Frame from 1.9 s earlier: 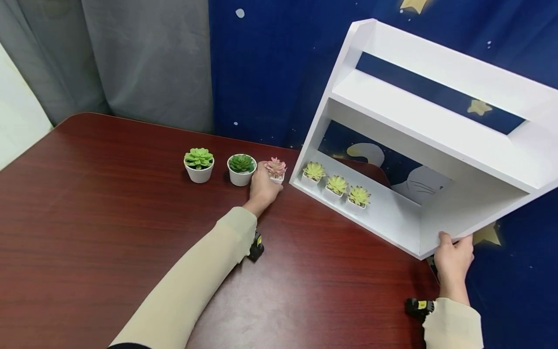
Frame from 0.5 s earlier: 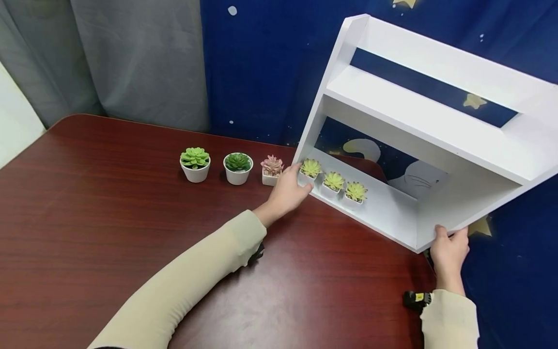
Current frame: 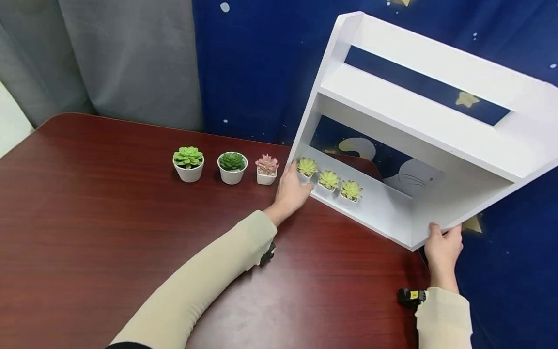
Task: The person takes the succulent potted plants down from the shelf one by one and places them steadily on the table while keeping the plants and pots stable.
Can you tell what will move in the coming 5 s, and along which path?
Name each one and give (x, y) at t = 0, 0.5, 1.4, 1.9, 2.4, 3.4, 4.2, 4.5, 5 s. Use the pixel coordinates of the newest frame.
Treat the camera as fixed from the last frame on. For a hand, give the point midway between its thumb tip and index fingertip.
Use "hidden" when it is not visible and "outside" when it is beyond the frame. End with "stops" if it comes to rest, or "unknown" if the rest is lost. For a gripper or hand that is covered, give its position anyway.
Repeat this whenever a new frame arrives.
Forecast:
yellow-green succulent in white square pot: (306, 170) (306, 170) (307, 170) (306, 171) (305, 169) (306, 182) (253, 179) (231, 185) (205, 186)
left hand: (298, 171) (298, 175) (301, 170) (300, 172) (298, 171) (299, 183) (245, 182) (223, 185) (199, 187)

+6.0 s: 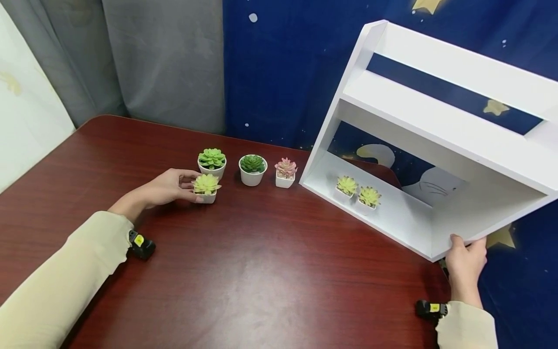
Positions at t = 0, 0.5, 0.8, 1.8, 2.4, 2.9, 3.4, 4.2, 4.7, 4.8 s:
left hand: (196, 187) (197, 187) (192, 184) (249, 171) (307, 188) (322, 186) (333, 185) (340, 184) stops

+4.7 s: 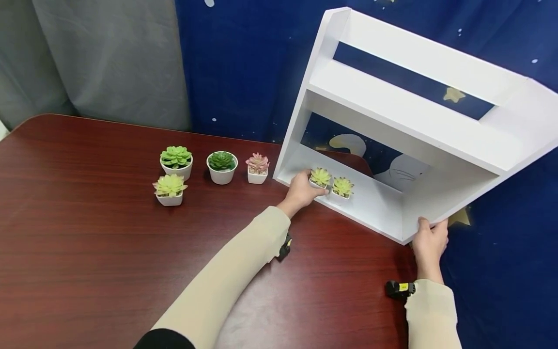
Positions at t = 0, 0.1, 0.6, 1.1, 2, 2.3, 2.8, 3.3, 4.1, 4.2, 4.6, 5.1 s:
yellow-green succulent in white square pot: (319, 180) (319, 180) (320, 182) (318, 181) (280, 192) (267, 193) (241, 194) (226, 193) (220, 193) stops
left hand: (315, 181) (314, 181) (315, 182) (313, 181) (279, 193) (266, 194) (238, 193) (221, 194) (216, 190) (217, 188) (228, 175) (270, 179)

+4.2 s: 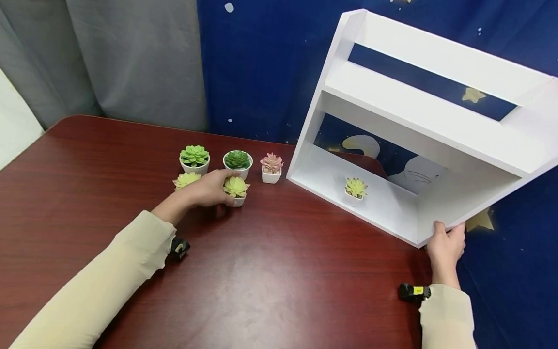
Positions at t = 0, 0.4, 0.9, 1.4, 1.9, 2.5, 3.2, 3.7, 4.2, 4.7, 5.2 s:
yellow-green succulent in white square pot: (355, 191) (355, 191) (355, 191) (355, 191) (355, 191) (355, 191) (356, 191) (353, 190) (347, 189) (317, 190) (295, 191)
left hand: (233, 187) (244, 173) (284, 178) (311, 188) (335, 188) (341, 188) (347, 191) (344, 190) (337, 189) (307, 191) (287, 191)

